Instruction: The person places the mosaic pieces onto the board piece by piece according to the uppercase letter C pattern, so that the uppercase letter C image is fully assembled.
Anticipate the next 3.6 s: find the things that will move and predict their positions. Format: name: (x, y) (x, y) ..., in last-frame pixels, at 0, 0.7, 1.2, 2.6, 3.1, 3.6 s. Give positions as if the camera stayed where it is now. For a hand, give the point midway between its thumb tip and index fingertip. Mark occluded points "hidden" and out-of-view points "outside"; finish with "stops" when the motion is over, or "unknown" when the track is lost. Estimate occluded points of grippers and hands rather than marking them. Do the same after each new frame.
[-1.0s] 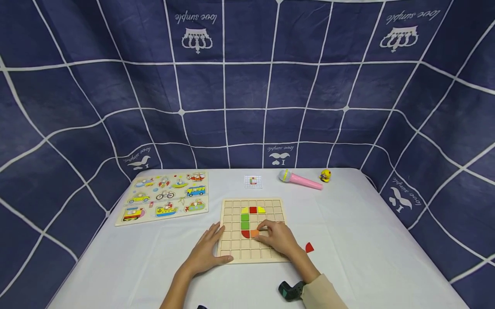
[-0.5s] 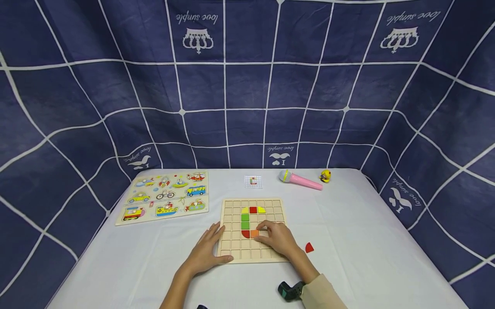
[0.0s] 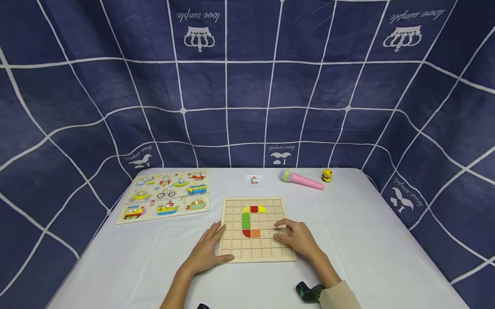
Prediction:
red quarter-circle mosaic piece: (310, 247) (310, 247) (307, 238) (302, 225) (305, 230) hidden
right hand: (272, 235) (308, 248) (308, 242) (298, 229) (304, 235) unknown

